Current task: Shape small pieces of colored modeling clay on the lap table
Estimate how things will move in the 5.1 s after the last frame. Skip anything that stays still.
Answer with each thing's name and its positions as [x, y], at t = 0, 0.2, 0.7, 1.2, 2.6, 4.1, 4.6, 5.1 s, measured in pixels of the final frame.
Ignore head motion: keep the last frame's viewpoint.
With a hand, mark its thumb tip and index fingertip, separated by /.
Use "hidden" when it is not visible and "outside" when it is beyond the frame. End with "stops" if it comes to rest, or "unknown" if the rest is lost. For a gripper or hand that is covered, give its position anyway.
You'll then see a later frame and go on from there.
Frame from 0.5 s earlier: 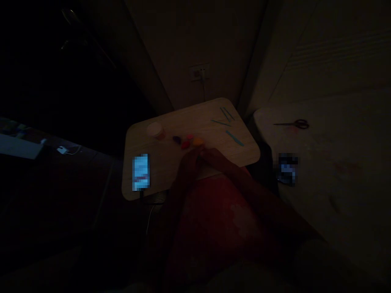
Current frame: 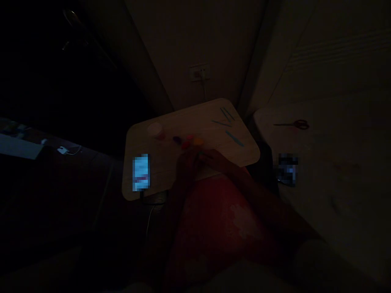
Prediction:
green clay piece: hidden [193, 151] [198, 153] hidden [202, 152] [199, 153] [197, 158] [200, 151]
left hand: [201, 157]/[200, 149] [197, 154]/[195, 148] [195, 151]/[198, 150] [200, 155]/[200, 153] [202, 156]/[203, 155] [203, 158]/[199, 163] [201, 157]/[197, 165] [200, 157]/[198, 161]
right hand: [197, 157]/[196, 161] [197, 157]/[194, 154] [196, 160]/[195, 153] [200, 157]/[193, 149] [201, 153]/[204, 153] [200, 155]/[201, 160] [198, 160]/[201, 163] [200, 155]/[199, 158]

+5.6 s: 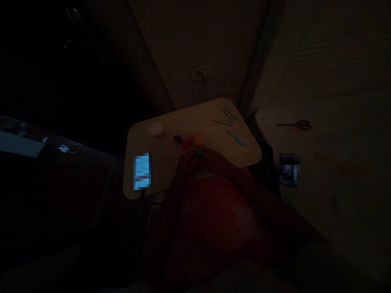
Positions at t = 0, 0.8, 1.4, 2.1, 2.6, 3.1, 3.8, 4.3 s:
left hand: [200, 156]/[198, 161] [204, 158]/[198, 163] [205, 158]/[202, 161] [200, 155]/[198, 164] [195, 153]/[198, 162] [202, 155]/[199, 165] [197, 154]/[199, 163] [207, 160]/[203, 165]
right hand: [199, 160]/[197, 160] [203, 151]/[206, 162] [200, 155]/[202, 163] [200, 157]/[206, 162] [203, 153]/[208, 158] [201, 157]/[206, 163] [201, 154]/[206, 161] [199, 160]/[200, 166]

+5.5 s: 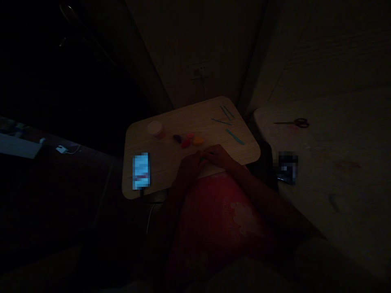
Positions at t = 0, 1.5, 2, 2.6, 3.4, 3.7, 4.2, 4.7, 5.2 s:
green clay piece: hidden hidden [200, 150] [205, 135] [205, 131] stops
yellow-orange clay piece: [198, 140] [198, 140] [198, 140] [198, 140] [198, 139] [203, 137] stops
left hand: [206, 160]/[204, 156] [202, 159]/[203, 160] [201, 155]/[203, 159] [185, 149]/[181, 145] [172, 143]/[171, 138] [178, 144]/[178, 133] [179, 141]/[179, 138] [179, 143]/[179, 133] [180, 141]/[178, 136]
right hand: [199, 153]/[204, 162] [199, 155]/[202, 161] [201, 152]/[201, 157] [210, 134]/[210, 134] [197, 142]/[196, 138] [202, 136]/[198, 135] [201, 140]/[200, 144] [202, 143]/[199, 135] [205, 142]/[204, 138]

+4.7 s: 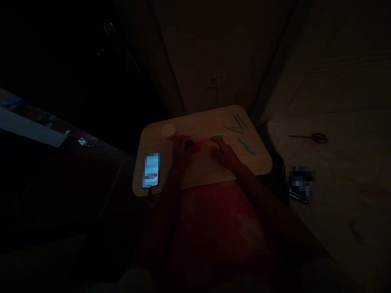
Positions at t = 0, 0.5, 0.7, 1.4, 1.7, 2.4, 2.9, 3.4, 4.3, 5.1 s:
pink clay piece: [200, 142] [200, 142] [200, 142] [200, 142] [200, 142] [200, 142] [200, 139] [202, 149] [200, 151] [205, 157]
left hand: [190, 146]/[191, 137] [190, 145]/[189, 140] [192, 146]/[190, 140] [188, 143]/[190, 142] [187, 143]/[189, 140] [188, 144]/[189, 137] [201, 138]/[200, 139] [204, 156]/[206, 155] [202, 151]/[203, 148] [209, 157]/[208, 163]
right hand: [212, 148]/[210, 141] [215, 148]/[215, 144] [213, 148]/[213, 146] [213, 148]/[212, 144] [214, 147]/[213, 140] [212, 149]/[211, 144] [218, 145]/[218, 140] [210, 150]/[209, 145] [211, 145]/[211, 140] [208, 156]/[210, 162]

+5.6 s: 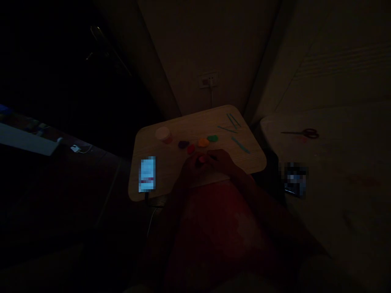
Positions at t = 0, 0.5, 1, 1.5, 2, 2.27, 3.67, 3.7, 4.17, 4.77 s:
left hand: [210, 164]/[207, 159] [207, 160]/[207, 158] [204, 158]/[205, 160] [204, 158]/[205, 162] [203, 157]/[202, 156] [204, 159]/[203, 161] [207, 162]/[206, 164] [207, 162]/[206, 164] [204, 163]/[201, 171] [197, 154]/[196, 163]
right hand: [204, 157]/[208, 163] [204, 157]/[208, 163] [203, 157]/[206, 162] [200, 160]/[204, 162] [201, 158]/[203, 162] [202, 156]/[207, 163] [203, 159]/[200, 163] [203, 159]/[200, 163] [202, 159]/[205, 166] [213, 146]/[210, 151]

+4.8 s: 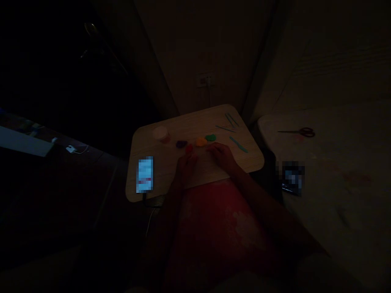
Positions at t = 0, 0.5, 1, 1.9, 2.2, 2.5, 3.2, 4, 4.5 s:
left hand: [195, 154]/[195, 163] [197, 155]/[198, 154] [205, 160]/[204, 161] [193, 157]/[192, 164] [195, 155]/[197, 157] [195, 155]/[196, 153] [189, 154]/[190, 167] [193, 154]/[190, 166] [195, 155]/[191, 165]
right hand: [211, 145]/[208, 150] [206, 151]/[204, 150] [203, 157]/[205, 162] [219, 141]/[218, 147] [211, 149]/[207, 149] [211, 149]/[205, 148] [209, 151]/[206, 154] [209, 152]/[206, 156] [211, 150]/[204, 149]

